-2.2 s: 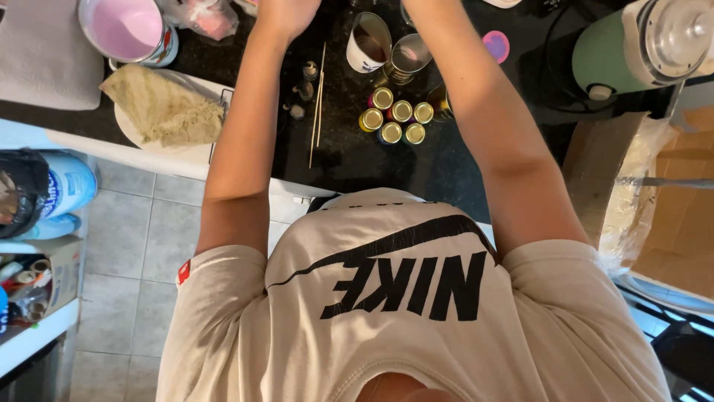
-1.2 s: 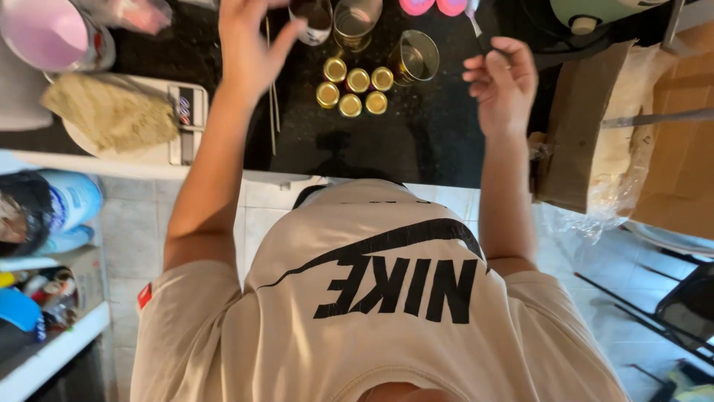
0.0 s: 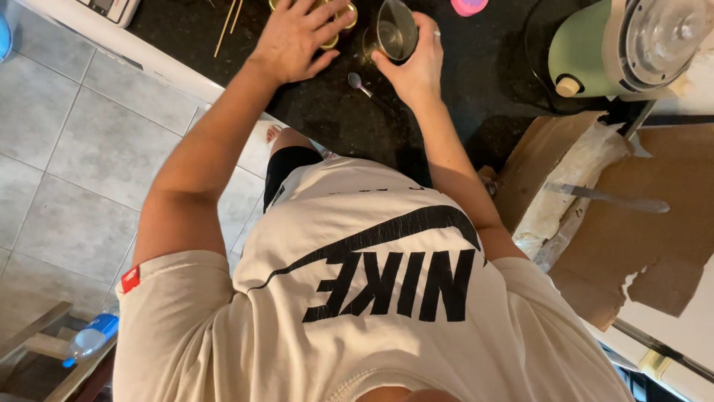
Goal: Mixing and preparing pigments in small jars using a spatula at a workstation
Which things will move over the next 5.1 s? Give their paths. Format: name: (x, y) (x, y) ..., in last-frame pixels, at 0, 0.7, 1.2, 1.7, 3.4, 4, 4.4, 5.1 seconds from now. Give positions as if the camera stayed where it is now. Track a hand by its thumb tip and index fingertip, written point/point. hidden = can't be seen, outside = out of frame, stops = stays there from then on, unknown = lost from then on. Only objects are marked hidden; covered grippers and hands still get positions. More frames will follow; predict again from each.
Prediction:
clear beaker with spout: (393, 32) (347, 41) stops
small jar of green pigment: hidden (311, 36) (312, 52) (312, 69) stops
small jar of blue pigment: (295, 23) (295, 23) (295, 23) (295, 23) (302, 26) (357, 134) (406, 342) (293, 44)
gold jar lid: (329, 40) (308, 28) (345, 19) (397, 5) hidden (409, 59) stops
gold jar lid: (294, 13) (294, 13) (294, 13) (294, 13) (309, 18) (449, 2) (451, 70) hidden
left hand: (337, 54)/(352, 14) (303, 83)/(290, 63) (321, 76)/(311, 88) (331, 78)/(320, 57) (334, 42)/(314, 24) (350, 164)/(351, 105) (322, 276)/(378, 231) (309, 57)/(286, 29)
right hand: (376, 53)/(409, 17) (300, 40)/(318, 16) (292, 59)/(319, 61) outside/(393, 1) (299, 21)/(321, 9) outside/(445, 12) (441, 83)/(452, 51) unknown

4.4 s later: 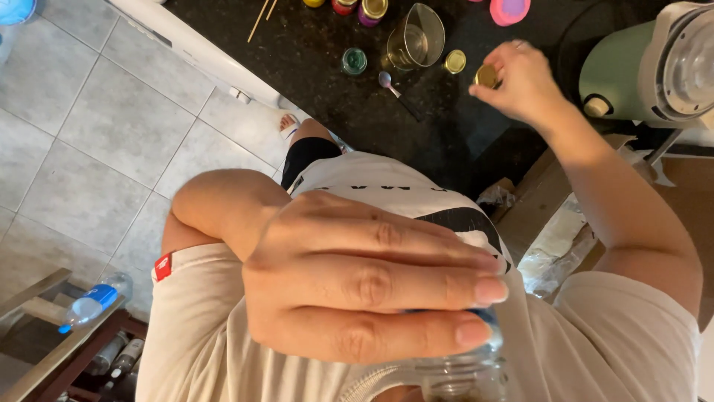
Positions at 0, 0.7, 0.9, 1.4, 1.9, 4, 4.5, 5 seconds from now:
small jar of blue pigment: (460, 357) (328, 34) (330, 29) hidden hidden (330, 24) stops
small jar of purple pigment: (369, 15) (369, 15) (365, 11) (369, 30) (375, 65) (370, 28) stops
small jar of yellow pigment: (314, 2) (314, 2) (314, 2) (314, 2) (314, 2) outside outside (338, 11)
gold jar lid: (375, 6) (375, 6) (369, 4) (436, 4) (532, 4) hidden hidden (505, 89)
gold jar lid: outside outside outside outside hidden outside (402, 1) (492, 18)
left hand: (384, 284)/(443, 244) (343, 49)/(324, 18) (327, 43)/(316, 15) (378, 13)/(371, 23) (426, 71)/(393, 54) outside (365, 0)/outside (373, 25)/(355, 18)

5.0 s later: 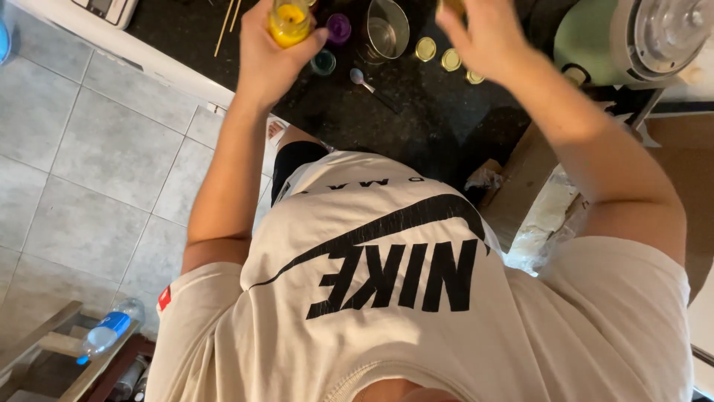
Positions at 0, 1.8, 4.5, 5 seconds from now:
small jar of yellow pigment: (290, 22) (261, 2) stops
left hand: (328, 31)/(309, 27) (296, 32)/outside outside unknown
right hand: (437, 35)/(440, 11) outside unknown

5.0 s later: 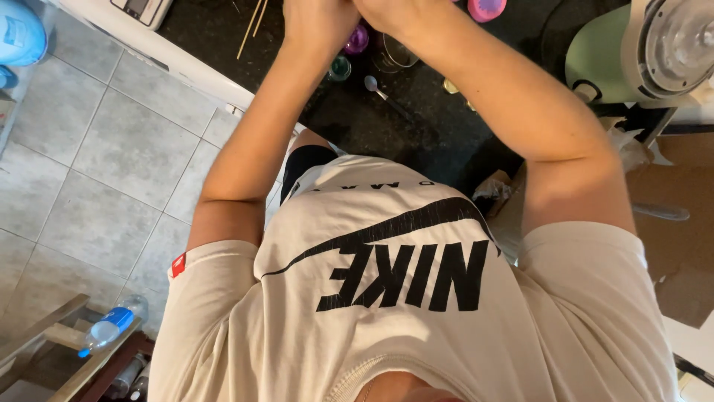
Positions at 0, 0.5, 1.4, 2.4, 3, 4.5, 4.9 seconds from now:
small metal spatula with dark handle: (385, 97) (385, 97) (385, 97) (375, 93) (404, 89) (423, 13) (413, 34)
small jar of pink pigment: (335, 12) (343, 31) (278, 70) (295, 73) (330, 51) (397, 14) (394, 35)

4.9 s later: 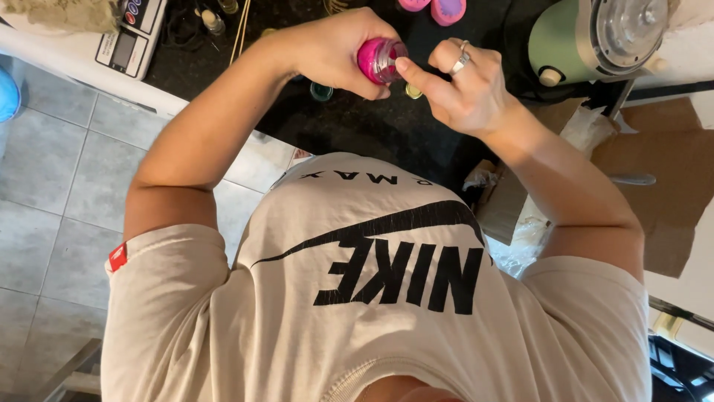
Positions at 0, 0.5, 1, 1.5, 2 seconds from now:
small metal spatula with dark handle: (399, 64) (410, 30) (413, 72) (418, 36) (406, 105)
small jar of pink pigment: (380, 61) (394, 28) (395, 68) (398, 38) (388, 100)
left hand: (384, 96)/(387, 80) (395, 48)/(414, 16) (392, 116)/(380, 88) (398, 72)/(390, 45) (373, 151)/(365, 135)
right hand: (438, 59)/(403, 58) (430, 40)/(415, 27) (426, 68)/(413, 70) (434, 43)/(423, 37) (422, 99)/(408, 105)

